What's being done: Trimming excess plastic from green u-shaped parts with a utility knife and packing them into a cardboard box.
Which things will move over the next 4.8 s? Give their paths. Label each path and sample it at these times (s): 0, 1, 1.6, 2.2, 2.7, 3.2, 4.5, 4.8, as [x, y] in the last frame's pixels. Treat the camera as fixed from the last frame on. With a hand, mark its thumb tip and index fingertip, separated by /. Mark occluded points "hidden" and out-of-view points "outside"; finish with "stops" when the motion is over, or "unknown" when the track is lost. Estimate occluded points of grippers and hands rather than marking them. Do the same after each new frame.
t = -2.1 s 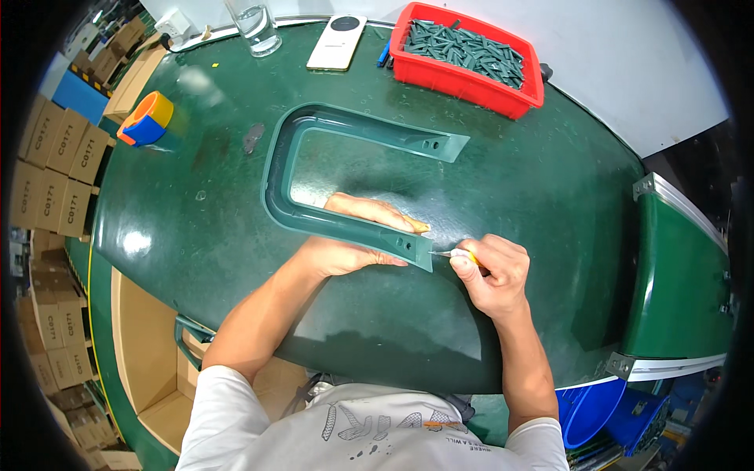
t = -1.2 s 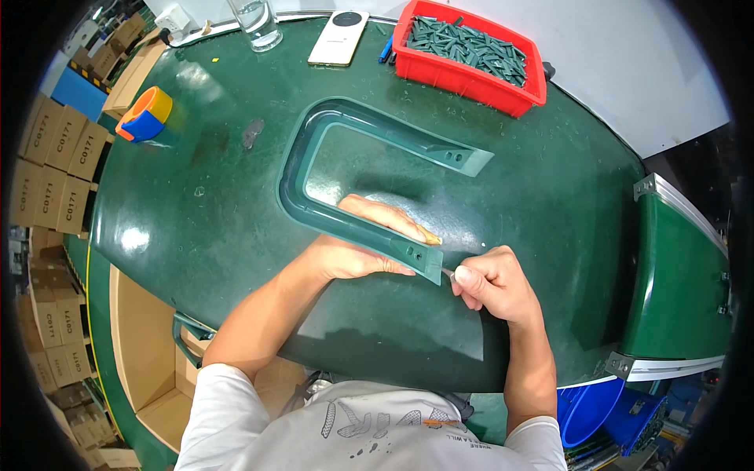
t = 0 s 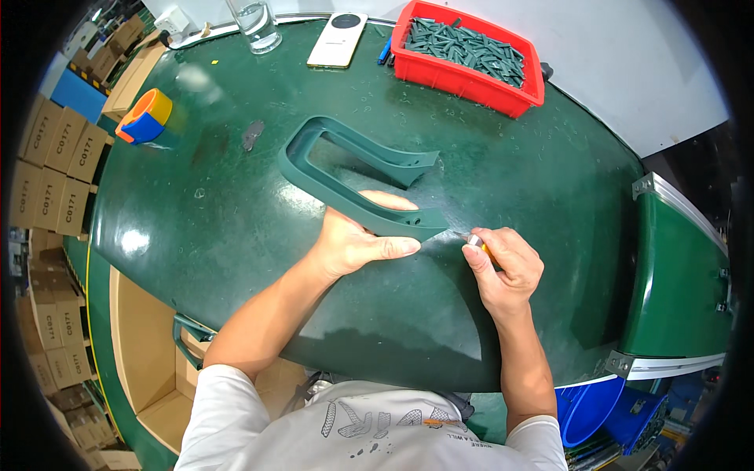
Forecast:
green U-shaped plastic part: [299, 146] [314, 165] [316, 165] [335, 172] [334, 170] [332, 171] [335, 148] [340, 149]
yellow utility knife: [479, 245] [493, 218] [496, 218] [523, 221] [518, 259] [516, 257] [518, 240] [500, 243]
left hand: [411, 250]/[410, 216] [424, 291]/[433, 248] [421, 299]/[433, 258] [416, 320]/[438, 286] [413, 318]/[434, 282] [414, 314]/[434, 279] [347, 236]/[381, 199] [344, 230]/[383, 204]
right hand: [463, 245]/[475, 233] [483, 219]/[491, 212] [486, 219]/[494, 214] [528, 205]/[514, 214] [524, 224]/[499, 256] [521, 224]/[499, 255] [526, 205]/[505, 230] [487, 243]/[488, 233]

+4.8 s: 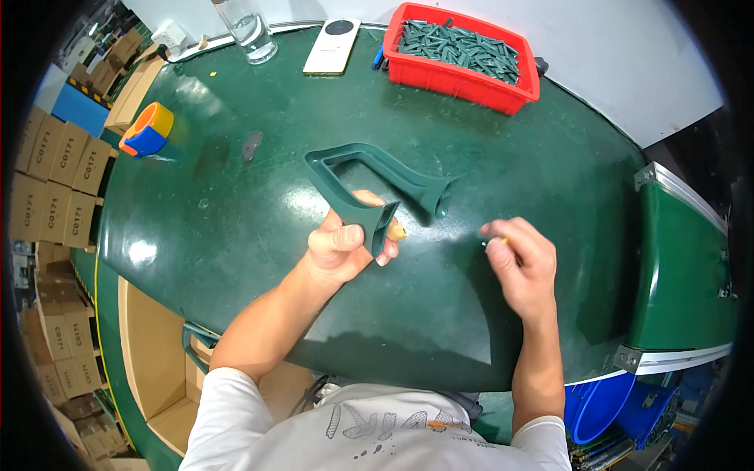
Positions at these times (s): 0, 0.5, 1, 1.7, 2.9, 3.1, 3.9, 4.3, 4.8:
green U-shaped plastic part: [336, 155] [348, 159] [348, 164] [342, 163] [329, 156] [331, 159] [129, 208] [146, 363] [240, 387]
yellow utility knife: [500, 241] [432, 269] [442, 277] [436, 269] [477, 267] [478, 254] [485, 265] stops
left hand: [343, 235]/[381, 207] [347, 212]/[366, 243] [353, 223]/[366, 246] [353, 220]/[366, 244] [346, 205]/[360, 235] [346, 207]/[362, 237] [242, 246]/[241, 248] [193, 370]/[197, 378] [218, 397]/[217, 395]
right hand: [487, 242]/[488, 231] [444, 281]/[437, 258] [456, 289]/[452, 271] [448, 281]/[446, 262] [466, 273]/[463, 257] [464, 246]/[459, 242] [478, 240]/[471, 237] [480, 238]/[473, 233] [484, 237]/[477, 231]

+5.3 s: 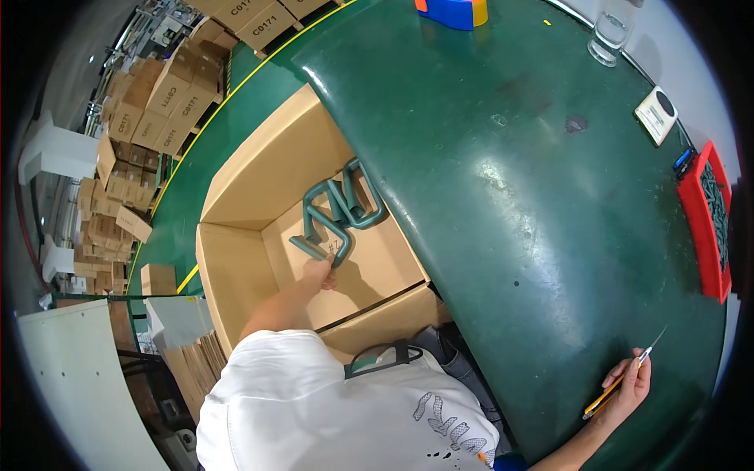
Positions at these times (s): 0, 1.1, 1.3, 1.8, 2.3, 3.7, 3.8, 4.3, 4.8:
green U-shaped plastic part: [336, 253] [316, 231] stops
yellow utility knife: [622, 377] [612, 373] [600, 351] [612, 359] [644, 334] [635, 358] stops
left hand: [329, 258]/[329, 268] [290, 224]/[287, 224] [300, 196]/[295, 187] [524, 142]/[539, 128] unknown
right hand: [637, 357]/[635, 347] [616, 360]/[621, 346] [602, 358]/[613, 338] [616, 357]/[625, 330] [648, 326]/[647, 311] [641, 346]/[646, 330] [643, 346]/[646, 332] [644, 353]/[645, 339] [643, 352]/[645, 338]

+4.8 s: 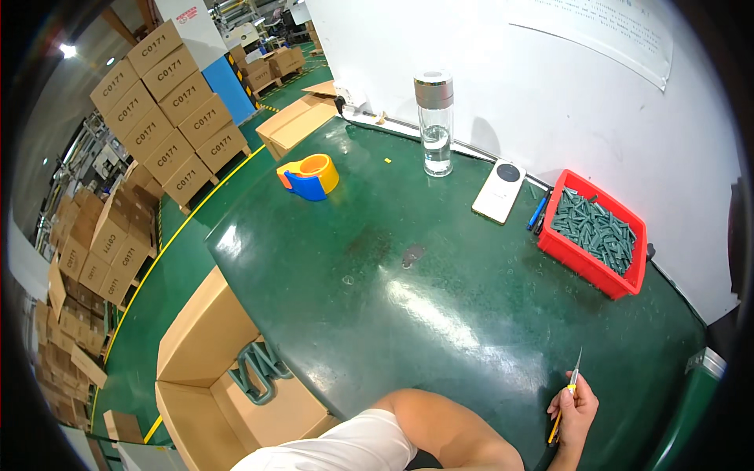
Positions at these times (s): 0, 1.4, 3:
yellow utility knife: [567, 397] hidden [545, 411]
silver bottle lid: [434, 89] [431, 93] [459, 264]
right hand: [565, 387]/[566, 374] [434, 95]/[429, 70] [478, 286]/[452, 241]

